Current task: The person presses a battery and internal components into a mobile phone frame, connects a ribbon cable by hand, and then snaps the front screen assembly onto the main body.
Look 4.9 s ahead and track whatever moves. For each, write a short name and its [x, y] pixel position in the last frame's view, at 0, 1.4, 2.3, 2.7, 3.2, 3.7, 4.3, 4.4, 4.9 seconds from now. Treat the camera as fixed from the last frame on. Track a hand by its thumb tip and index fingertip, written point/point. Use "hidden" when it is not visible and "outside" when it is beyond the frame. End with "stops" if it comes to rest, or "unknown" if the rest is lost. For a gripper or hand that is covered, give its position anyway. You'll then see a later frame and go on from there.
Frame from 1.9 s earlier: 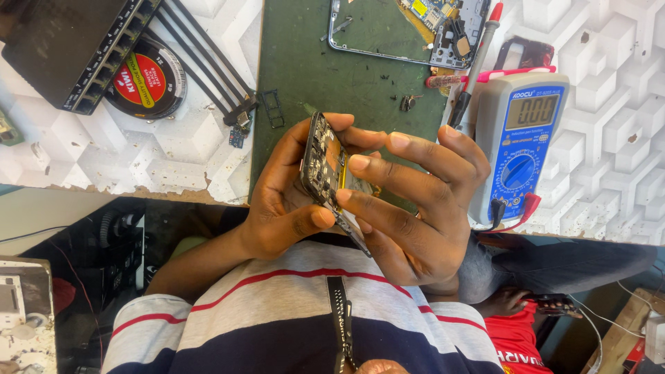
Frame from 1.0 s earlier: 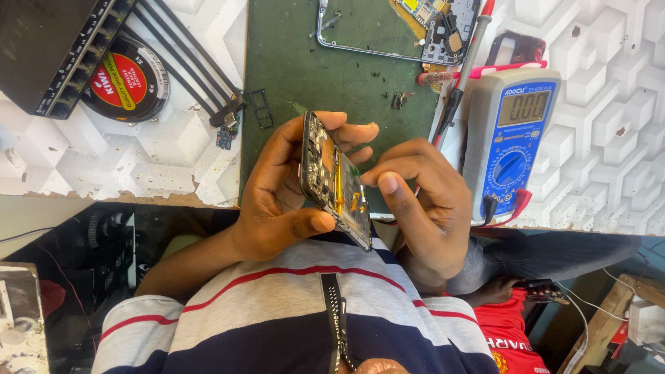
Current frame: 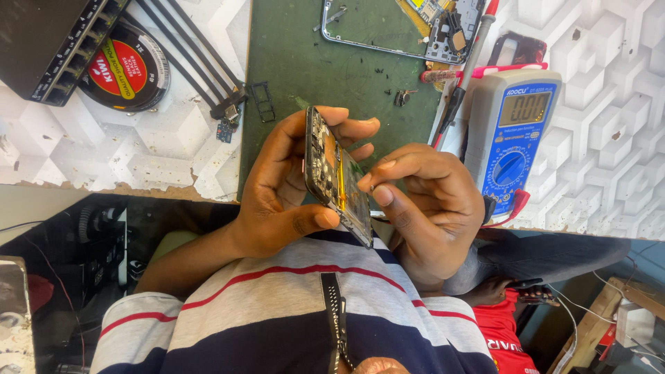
black OPPO smartphone with open back: [337, 177] [336, 177] [329, 174] [327, 175] stops
left hand: [332, 219]/[331, 117] [333, 221]/[333, 121] [334, 218]/[323, 133] [330, 215]/[322, 133] [333, 215]/[323, 130] [332, 215]/[319, 131] stops
right hand: [380, 191]/[387, 177] [376, 209]/[394, 184] [360, 219]/[376, 211] [362, 220]/[367, 207] [354, 220]/[369, 212] [349, 218]/[366, 205] [355, 225]/[367, 213] [355, 220]/[368, 208] [356, 218]/[372, 207]

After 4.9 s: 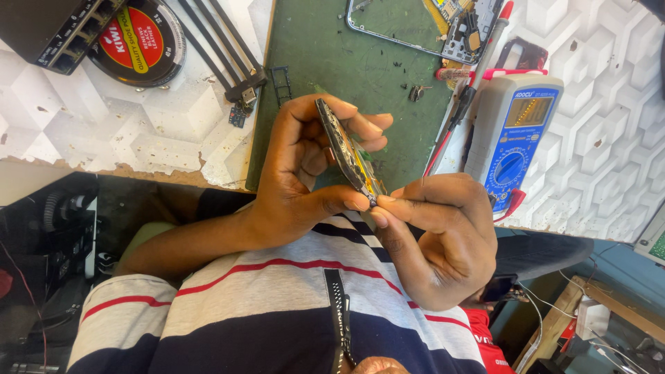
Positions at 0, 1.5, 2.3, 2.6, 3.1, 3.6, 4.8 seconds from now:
black OPPO smartphone with open back: [351, 161] [357, 163] [392, 163] [390, 168] [386, 191] [382, 206] [409, 132]
left hand: [362, 208]/[345, 120] [365, 191]/[338, 113] [412, 219]/[365, 66] [404, 214]/[388, 108] [385, 231]/[396, 166] [406, 246]/[410, 219] [435, 150]/[437, 125]
right hand: [377, 210]/[397, 200] [396, 186]/[399, 180] [423, 194]/[423, 188] [416, 205]/[425, 190] [390, 236]/[425, 214] [404, 234]/[429, 215] [438, 162]/[435, 161]

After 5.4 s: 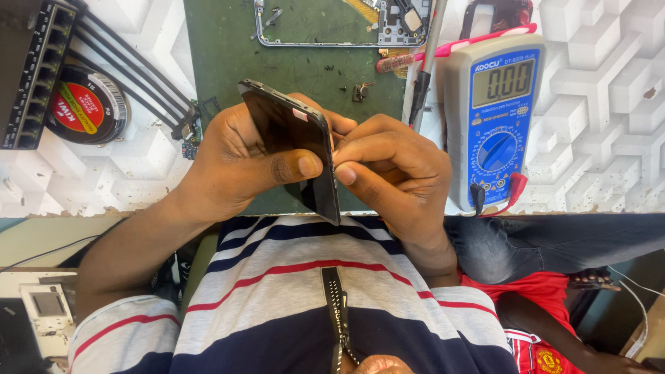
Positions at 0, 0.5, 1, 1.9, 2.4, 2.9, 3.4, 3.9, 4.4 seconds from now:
black OPPO smartphone with open back: [299, 148] [299, 149] [298, 146] [301, 141] [296, 136] [289, 136] [293, 134] stops
left hand: [313, 165]/[328, 138] [313, 167]/[326, 141] [311, 164]/[326, 134] [294, 169]/[322, 124] [282, 166]/[305, 123] [275, 159]/[301, 117] [280, 160]/[307, 121] [284, 157]/[305, 114] [285, 157]/[307, 113]
right hand: [341, 168]/[338, 166] [340, 170]/[340, 166] [341, 170]/[340, 165] [350, 166]/[350, 161] [346, 160]/[347, 149] [344, 157]/[340, 143] [345, 157]/[345, 143] stops

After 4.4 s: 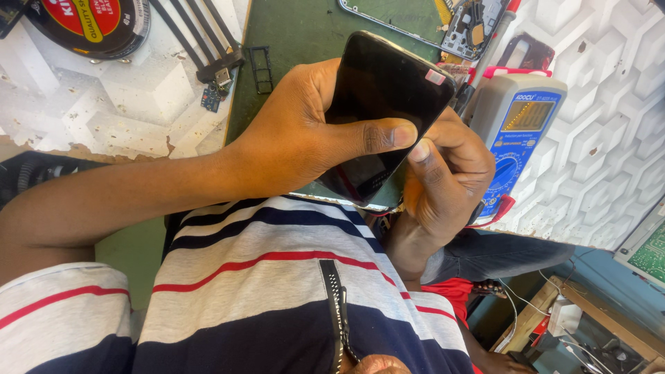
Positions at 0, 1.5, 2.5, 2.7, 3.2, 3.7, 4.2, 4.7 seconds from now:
black OPPO smartphone with open back: [382, 114] [396, 95] [384, 100] [388, 106] [390, 103] outside [410, 33] [417, 36]
left hand: [403, 137]/[415, 97] [359, 98]/[391, 77] [331, 79]/[399, 81] [338, 83]/[402, 102] [358, 74]/[402, 110] outside outside/[437, 33] outside/[450, 32]
right hand: [421, 149]/[415, 139] [426, 126]/[422, 113] [483, 143]/[461, 124] [495, 145]/[471, 127] [430, 128]/[445, 109] [440, 116]/[444, 98] [391, 116]/[401, 112] [390, 121]/[408, 111]

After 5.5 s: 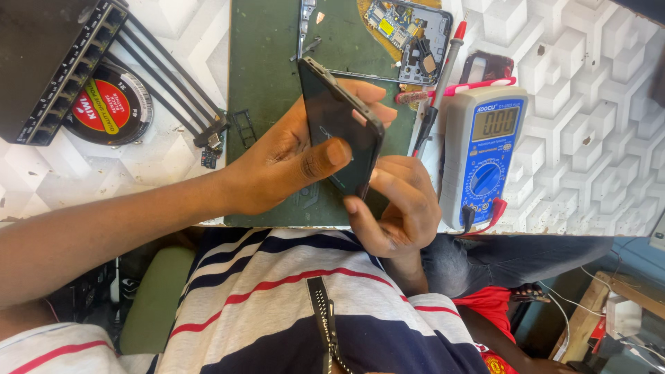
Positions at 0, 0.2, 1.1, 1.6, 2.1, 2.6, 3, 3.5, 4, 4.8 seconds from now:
black OPPO smartphone with open back: [341, 130] [358, 117] [352, 110] [354, 109] [352, 112] stops
left hand: [336, 157]/[365, 96] [325, 146]/[363, 88] [308, 116]/[368, 104] [309, 117]/[369, 102] [308, 117]/[366, 104] [304, 116]/[366, 106] stops
right hand: [349, 190]/[378, 171] [365, 175]/[381, 155] [367, 166]/[376, 146] [374, 164]/[375, 147] [376, 163]/[374, 147] [376, 162]/[375, 146] [375, 161]/[374, 147] [376, 161]/[373, 146] [373, 164]/[373, 150] [371, 165]/[371, 152]

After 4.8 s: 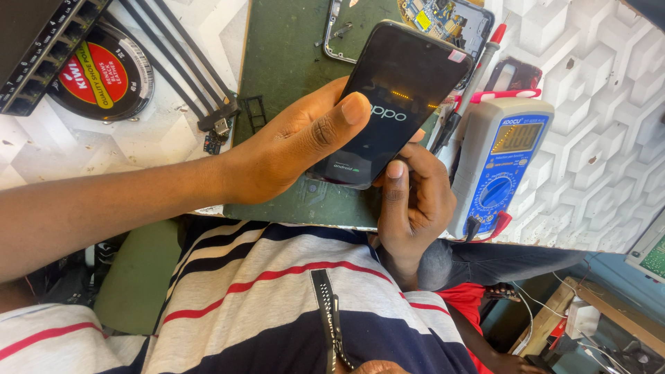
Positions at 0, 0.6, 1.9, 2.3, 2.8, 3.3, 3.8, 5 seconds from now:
left hand: [350, 111]/[402, 99] [349, 112]/[400, 99] [354, 108]/[404, 100] [354, 108]/[405, 103] [353, 107]/[406, 103] [354, 107]/[407, 104] [348, 105]/[402, 104] [347, 90]/[400, 110]
right hand: [397, 165]/[398, 150] [396, 164]/[397, 149] [398, 164]/[399, 150] [397, 166]/[398, 150] [398, 165]/[397, 151] [397, 164]/[398, 149] [397, 163]/[397, 145] [400, 161]/[394, 136]

